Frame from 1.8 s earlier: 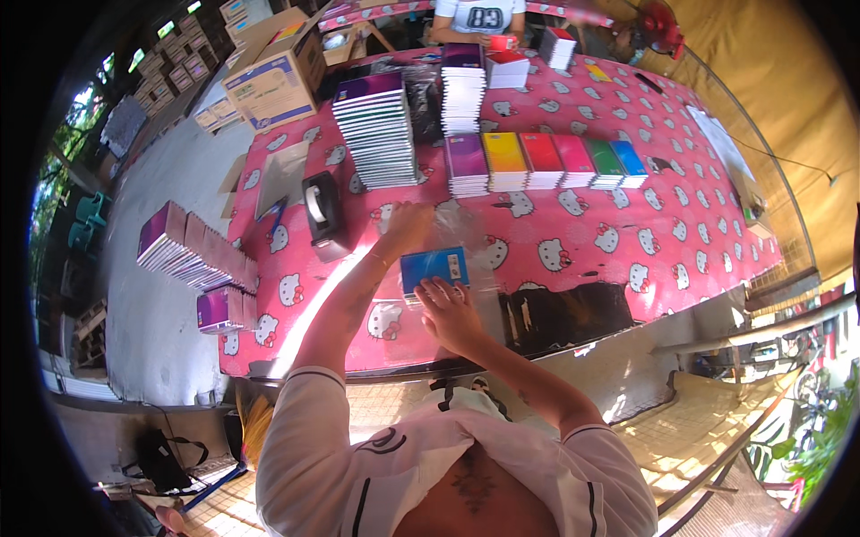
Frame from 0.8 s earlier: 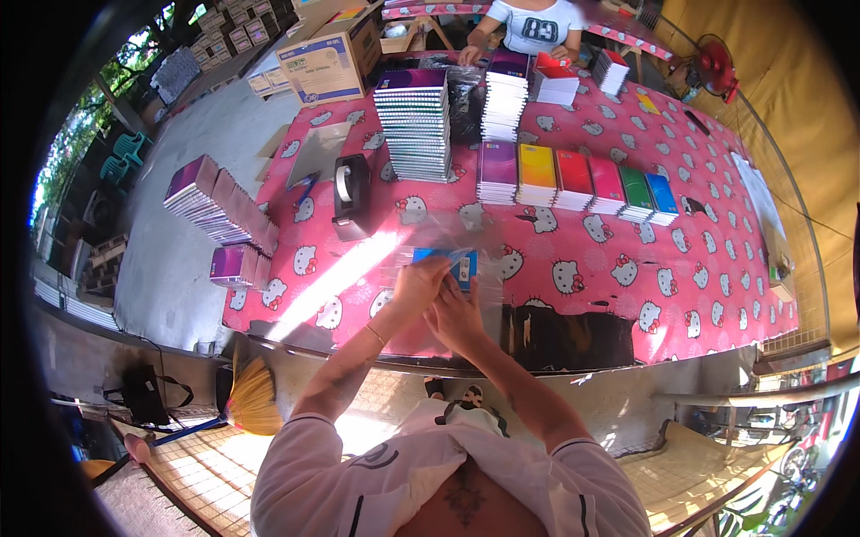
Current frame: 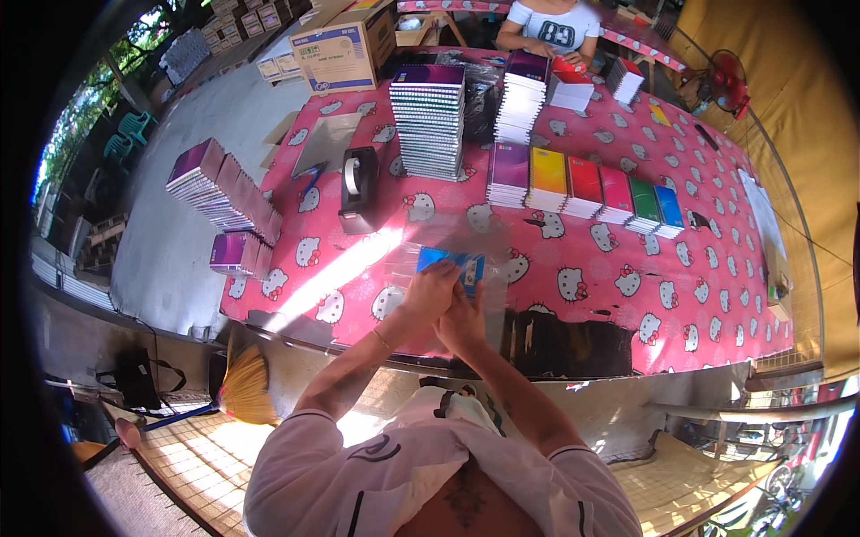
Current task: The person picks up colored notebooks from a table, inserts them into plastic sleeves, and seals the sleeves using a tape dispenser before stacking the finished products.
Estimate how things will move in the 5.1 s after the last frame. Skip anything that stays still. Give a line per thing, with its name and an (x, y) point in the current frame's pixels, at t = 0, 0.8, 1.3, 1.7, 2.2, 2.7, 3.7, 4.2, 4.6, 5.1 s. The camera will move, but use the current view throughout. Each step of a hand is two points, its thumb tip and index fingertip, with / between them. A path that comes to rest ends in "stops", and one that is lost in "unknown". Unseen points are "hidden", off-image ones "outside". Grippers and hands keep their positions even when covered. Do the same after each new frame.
bundle of spiral notebooks with blue and purple covers: (451, 270) (452, 266) (452, 274) (451, 273) (449, 273) (461, 257) (438, 259) (455, 263) stops
clear plastic wrapping sheet: (457, 266) (452, 264) (447, 273) (448, 271) (449, 273) (458, 258) (428, 253) (454, 249) stops
left hand: (452, 284)/(458, 269) (455, 289)/(458, 264) (351, 207)/(353, 210) (348, 229)/(346, 237) (451, 286)/(431, 284) (431, 270)/(433, 251) (414, 253)/(420, 239) (439, 242)/(446, 237) (463, 240)/(446, 193) (448, 280)/(447, 240)
right hand: (435, 313)/(437, 286) (462, 303)/(464, 276) (467, 304)/(466, 281) (466, 300)/(467, 282) (458, 307)/(460, 281) (502, 206)/(480, 230) (432, 271)/(434, 247) (482, 241)/(476, 234) (456, 254)/(454, 219) (463, 270)/(458, 240)

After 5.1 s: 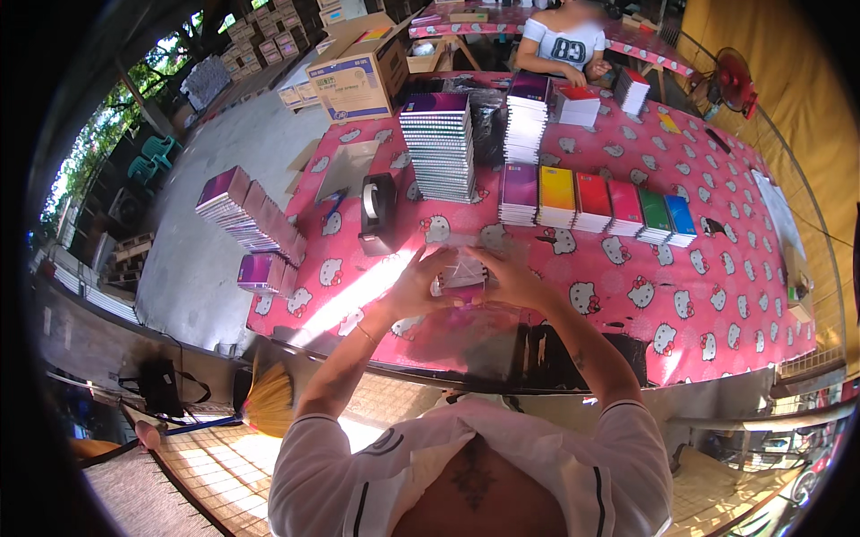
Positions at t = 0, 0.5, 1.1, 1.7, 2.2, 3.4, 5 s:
bundle of spiral notebooks with blue and purple covers: (464, 281) (465, 285) (463, 288) (465, 287) (461, 288) (483, 278) (466, 298)
clear plastic wrapping sheet: (464, 271) (466, 273) (465, 275) (462, 277) (455, 285) (484, 271) (464, 293)
left hand: (460, 296)/(458, 258) (463, 271)/(457, 263) (461, 266)/(455, 263) (443, 248)/(438, 236) (365, 253)/(365, 248) (470, 298)/(449, 264) (440, 291)/(445, 284)
right hand: (473, 286)/(468, 258) (483, 261)/(484, 244) (472, 264)/(469, 253) (473, 272)/(471, 253) (468, 273)/(468, 253) (480, 299)/(466, 295) (497, 283)/(507, 260)

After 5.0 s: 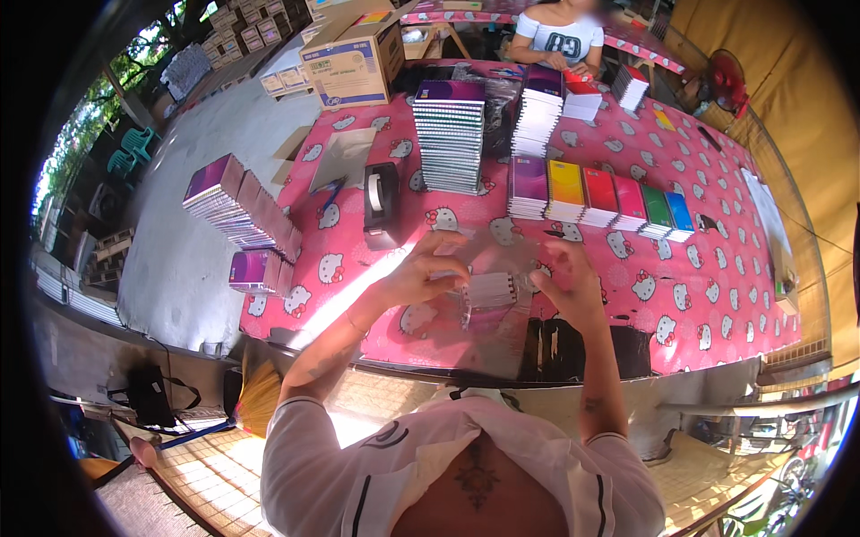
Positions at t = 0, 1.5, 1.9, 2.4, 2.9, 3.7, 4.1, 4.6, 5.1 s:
bundle of spiral notebooks with blue and purple covers: (490, 295) (484, 307) (481, 310) (481, 302) (486, 299) (481, 300) (466, 299) (243, 257) (248, 255)
clear plastic wrapping sheet: (488, 290) (482, 295) (479, 297) (474, 294) (479, 292) (475, 292) (466, 296) (243, 257) hidden
left hand: (462, 287)/(469, 280) (472, 308)/(481, 288) (479, 293)/(480, 275) (373, 219)/(367, 221) (377, 219)/(376, 222) (479, 275)/(478, 269) (477, 316)/(464, 283) (242, 267)/(237, 288) (460, 217)/(427, 190)
right hand: (526, 281)/(534, 257) (494, 306)/(491, 295) (490, 294)/(493, 273) (488, 285)/(492, 275) (495, 283)/(493, 262) (489, 286)/(495, 256) (470, 309)/(474, 267) (515, 299)/(534, 276) (593, 273)/(622, 252)

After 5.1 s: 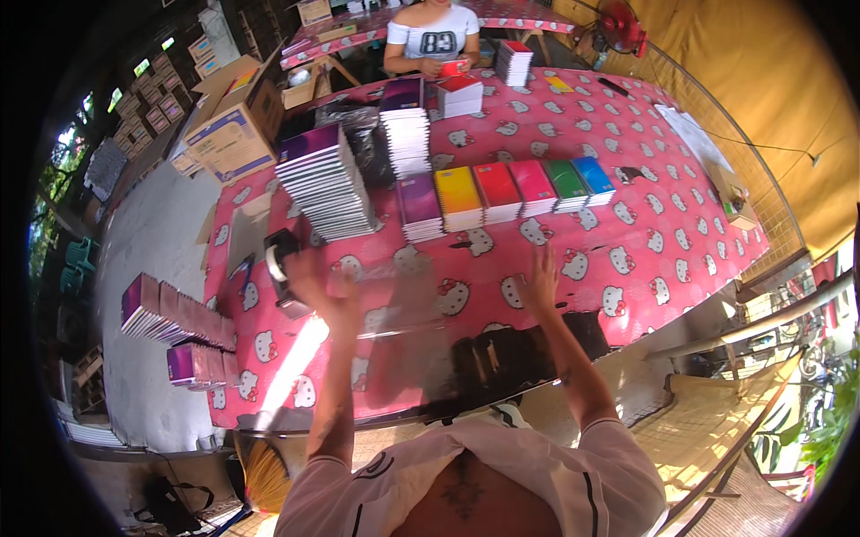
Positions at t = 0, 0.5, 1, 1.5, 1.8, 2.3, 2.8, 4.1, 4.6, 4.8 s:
bundle of spiral notebooks with blue and purple covers: hidden hidden hidden hidden hidden hidden hidden (567, 295) (548, 296) (540, 329)
blue spiral notebook: (593, 176) (600, 175) (594, 295) (594, 295) (594, 295) hidden hidden hidden hidden hidden
green spiral notebook: (564, 179) (563, 179) (565, 282) hidden hidden hidden hidden hidden hidden hidden
red spiral notebook: (496, 184) (496, 184) (496, 184) (571, 274) (571, 262) hidden hidden hidden hidden hidden
yellow spiral notebook: (457, 189) (457, 189) (457, 189) (601, 269) (659, 240) (659, 240) (659, 240) hidden hidden hidden
pink spiral notebook: hidden hidden (539, 178) (539, 178) (539, 179) (571, 279) (549, 297) hidden hidden hidden
green spiral notebook: hidden hidden (570, 181) (570, 181) (568, 179) (590, 269) hidden hidden hidden hidden
blue spiral notebook: hidden hidden (599, 175) (599, 175) (599, 175) (600, 174) (577, 273) hidden hidden hidden
red spiral notebook: hidden hidden hidden (500, 185) (500, 185) (500, 185) (523, 191) (587, 286) hidden hidden
purple spiral notebook: (418, 197) (418, 197) (418, 197) (418, 197) (418, 197) (418, 197) (418, 197) (575, 292) (553, 296) (547, 327)
left hand: (347, 270)/(307, 257) (569, 206)/(576, 192) (504, 236)/(499, 207) (561, 270)/(547, 264) (535, 200)/(538, 187) (548, 272)/(548, 247) (517, 241)/(519, 221) (580, 274)/(590, 256) (515, 299)/(504, 278) (515, 352)/(544, 334)
right hand: (513, 271)/(536, 240) (618, 217)/(615, 204) (531, 213)/(525, 194) (577, 276)/(569, 262) (577, 202)/(572, 187) (605, 208)/(602, 190) (573, 301)/(568, 288) (586, 259)/(585, 246) (557, 280)/(546, 274) (551, 299)/(528, 302)

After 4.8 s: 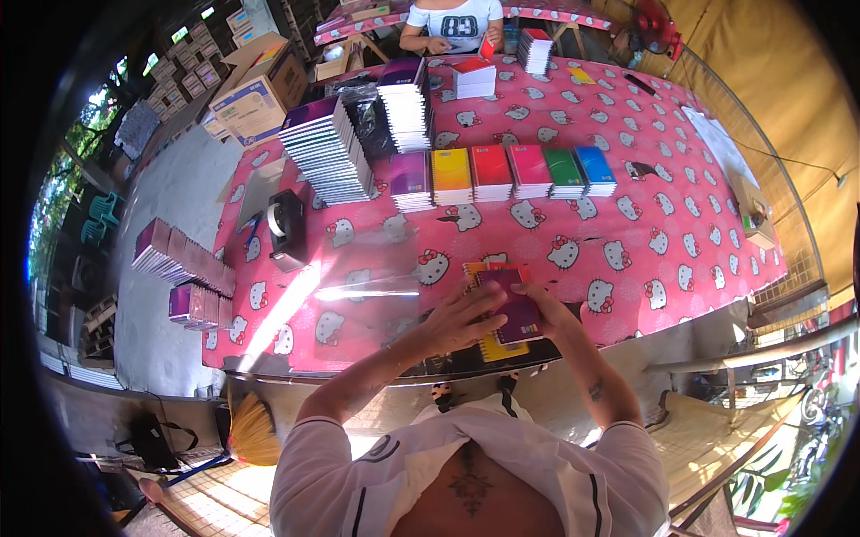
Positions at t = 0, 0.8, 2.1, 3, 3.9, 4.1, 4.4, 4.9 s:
bundle of spiral notebooks with blue and purple covers: (507, 307) (504, 299) (369, 289) (371, 287) stops
clear plastic wrapping sheet: (367, 293) (367, 293) (367, 293) (362, 311) (365, 275) (375, 266) (370, 262) (367, 286)
left hand: (481, 328)/(506, 311) (503, 325)/(495, 280) (353, 273)/(339, 293) (341, 335)/(339, 326) (368, 244)/(369, 242) (370, 242)/(370, 238) (359, 244)/(357, 242) (365, 299)/(368, 287)
right hand: (523, 278)/(503, 280) (490, 319)/(512, 284) (381, 288)/(399, 290) (399, 332)/(402, 328) (355, 325)/(355, 298) stops

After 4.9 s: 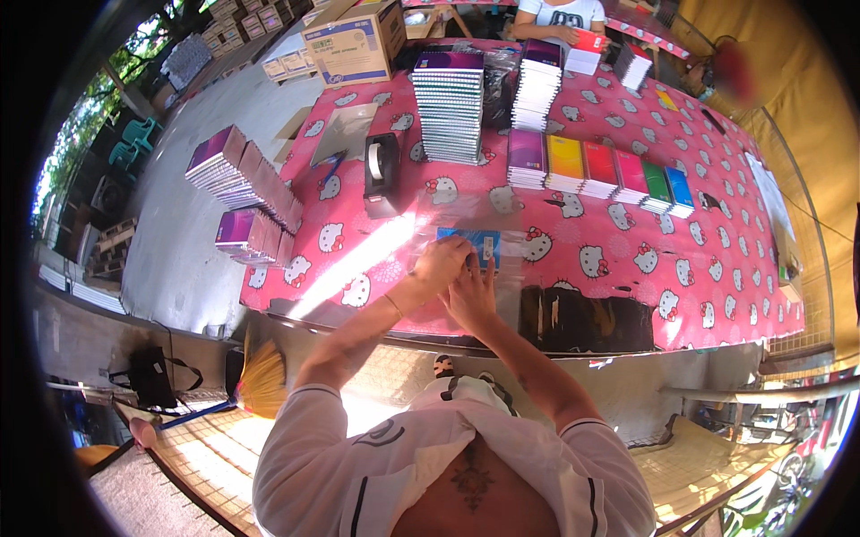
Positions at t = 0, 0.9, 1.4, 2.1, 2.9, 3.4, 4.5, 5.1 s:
clear plastic wrapping sheet: (470, 250) (469, 248) (462, 252) (467, 249) (470, 252) (453, 238) (466, 236) (466, 235)
left hand: (463, 262)/(468, 251) (476, 291)/(479, 274) (372, 197)/(374, 197) (469, 256)/(461, 262) (453, 263)/(450, 243) (371, 195)/(371, 194) (461, 229)/(471, 226) (462, 233)/(465, 215)
right hand: (442, 289)/(447, 258) (482, 270)/(478, 252) (478, 279)/(475, 261) (478, 280)/(475, 267) (487, 196)/(483, 213) (480, 237)/(478, 220) (482, 237)/(480, 224) (475, 229)/(470, 201)

